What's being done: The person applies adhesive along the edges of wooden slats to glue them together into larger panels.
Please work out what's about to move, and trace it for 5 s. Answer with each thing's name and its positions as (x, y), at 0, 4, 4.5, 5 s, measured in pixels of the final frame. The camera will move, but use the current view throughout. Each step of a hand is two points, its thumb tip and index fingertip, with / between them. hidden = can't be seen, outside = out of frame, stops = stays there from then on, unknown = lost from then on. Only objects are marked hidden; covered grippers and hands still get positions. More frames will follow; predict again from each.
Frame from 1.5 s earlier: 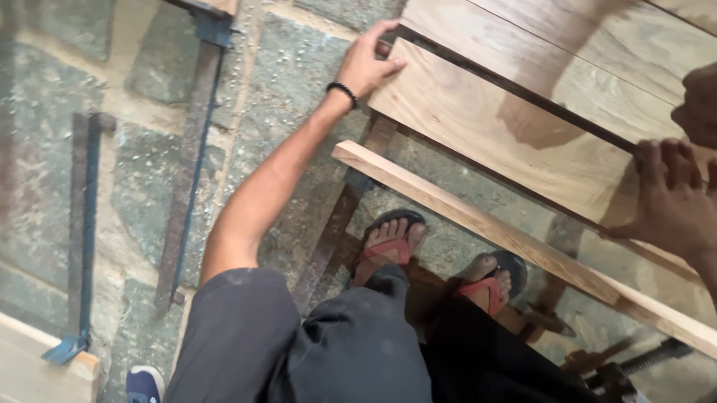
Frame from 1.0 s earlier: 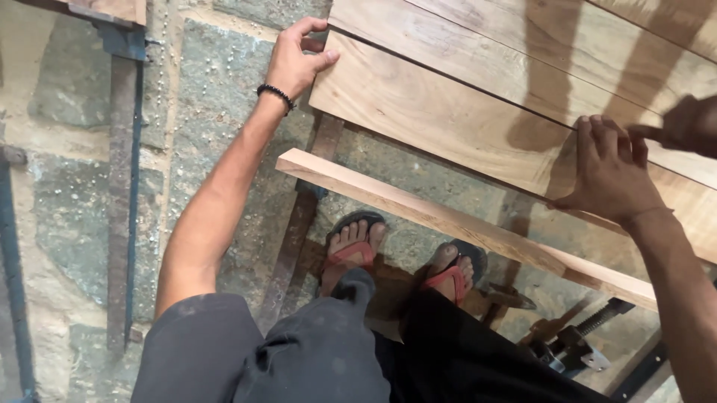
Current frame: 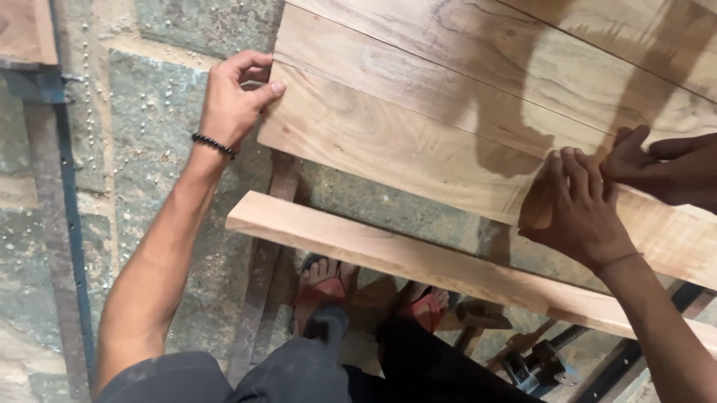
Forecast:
wide wooden plank: (510, 186) (558, 142) stops
long wooden slat: (470, 278) (529, 254) (520, 240) (530, 257)
red glue bottle with white cap: hidden hidden (632, 179) (405, 192)
left hand: (283, 86)/(276, 65) (283, 191)/(267, 165) (281, 172)/(267, 149) (281, 182)/(269, 156)

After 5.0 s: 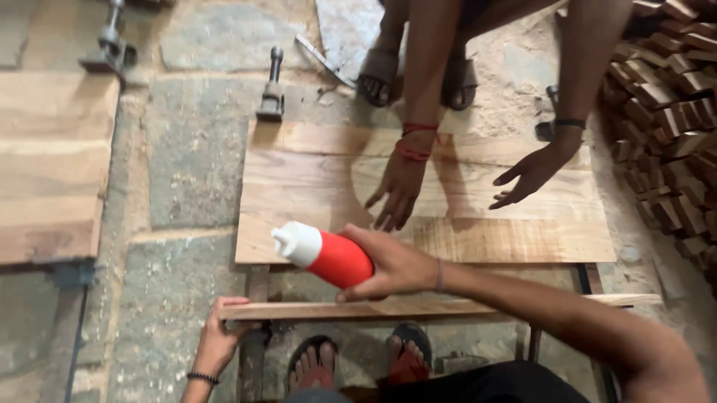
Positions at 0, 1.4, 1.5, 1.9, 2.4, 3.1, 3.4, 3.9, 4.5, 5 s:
long wooden slat: (443, 306) (403, 303) (399, 303) (393, 301) (384, 309) (384, 309) (382, 310) (381, 308) (385, 298) (392, 295)
red glue bottle with white cap: (330, 256) (273, 265) (277, 267) (266, 274) (270, 278) (273, 280) (281, 283) (316, 288) (369, 286) (432, 291)
left hand: (254, 323)/(242, 303) (282, 303)/(255, 288) (283, 302)/(255, 288) (284, 302)/(256, 287) (279, 308)/(254, 293) (281, 308)/(255, 293) (283, 309)/(258, 293) (281, 315)/(256, 298) (268, 312)/(248, 294) (264, 311)/(249, 292)
right hand: (340, 304)/(331, 246) (288, 256)/(250, 253) (288, 257)/(252, 254) (279, 266)/(246, 261) (287, 272)/(250, 266) (296, 274)/(256, 268) (304, 272)/(264, 269) (336, 287)/(301, 271) (388, 293)/(359, 271) (455, 302)/(428, 275)

